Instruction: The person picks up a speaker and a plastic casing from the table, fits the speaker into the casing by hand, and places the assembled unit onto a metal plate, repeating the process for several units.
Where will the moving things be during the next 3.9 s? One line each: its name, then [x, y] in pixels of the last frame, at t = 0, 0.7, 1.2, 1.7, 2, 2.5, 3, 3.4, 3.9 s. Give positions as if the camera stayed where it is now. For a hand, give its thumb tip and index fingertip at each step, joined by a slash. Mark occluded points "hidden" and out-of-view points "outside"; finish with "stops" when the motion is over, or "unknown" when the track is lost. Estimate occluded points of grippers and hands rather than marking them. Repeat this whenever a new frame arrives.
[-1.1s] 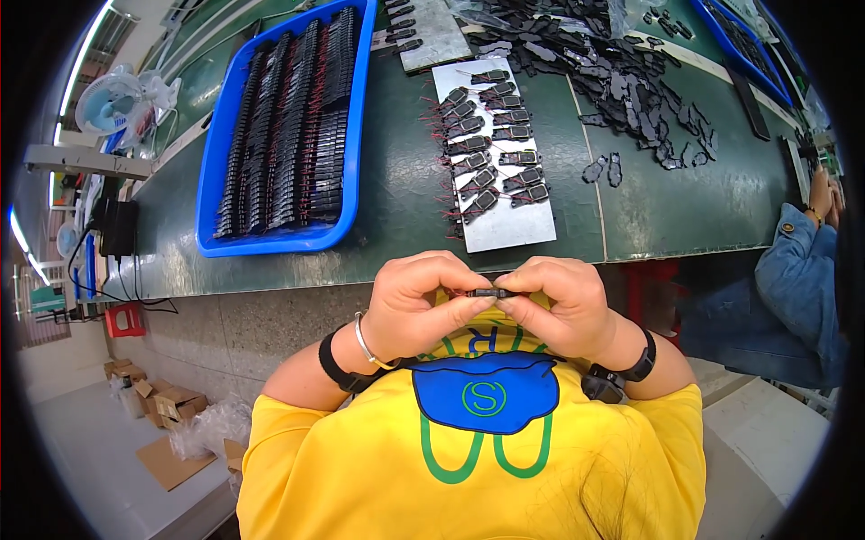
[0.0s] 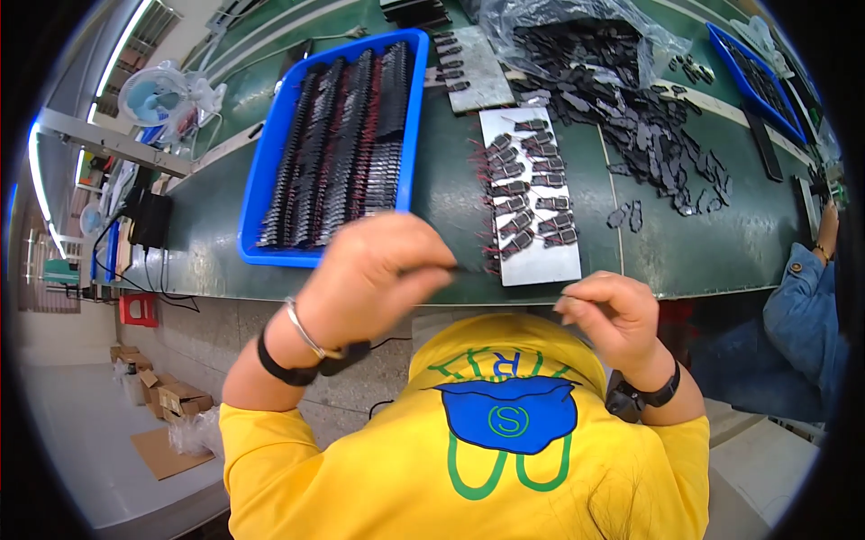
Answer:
assembled black speaker unit: [459, 269] [374, 136] hidden hidden hidden hidden hidden hidden hidden
wired speaker in black casing: [518, 243] [518, 243] [510, 248] [508, 291] [518, 298] [530, 297] [527, 296] [534, 288] [531, 302]
left hand: [440, 269]/[443, 256] [361, 146]/[361, 132] [456, 332]/[460, 312] [489, 294]/[492, 277] [499, 295]/[501, 279] [513, 300]/[518, 289] [505, 300]/[514, 286] [513, 292]/[522, 285] [511, 290]/[517, 298]
right hand: [567, 307]/[570, 298] [580, 277]/[586, 272] [537, 254]/[536, 233] [522, 303]/[521, 281] [529, 313]/[531, 294] [539, 309]/[537, 287] [543, 311]/[543, 295] [547, 308]/[545, 295] [542, 316]/[547, 300]

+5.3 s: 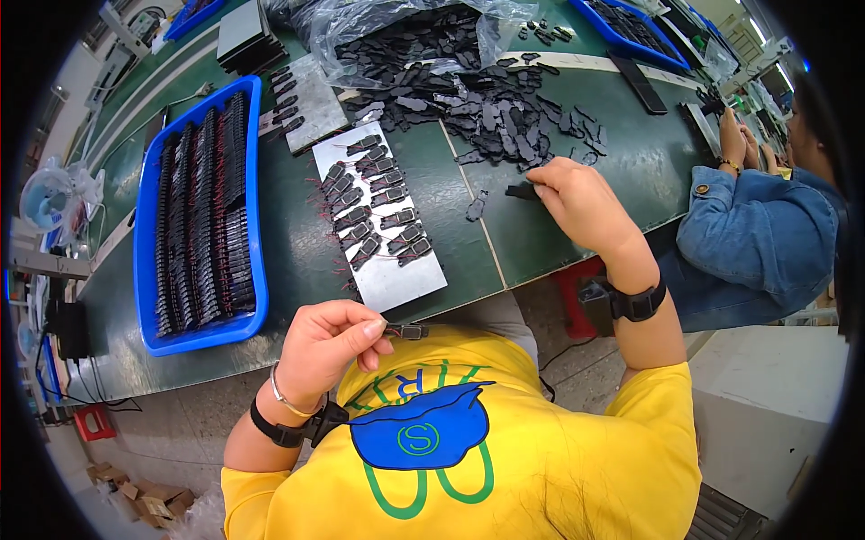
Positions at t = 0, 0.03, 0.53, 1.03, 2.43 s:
flat black plastic casing cover: [523, 192] [524, 191] [517, 193] [447, 298] [397, 324]
left hand: [373, 323]/[382, 325] [373, 323]/[382, 325] [377, 321]/[386, 325] [380, 310]/[389, 315] [392, 335]/[394, 322]
right hand: [542, 192]/[533, 180] [542, 190]/[533, 178] [530, 200]/[528, 182] [469, 305]/[458, 281] [427, 329]/[413, 312]

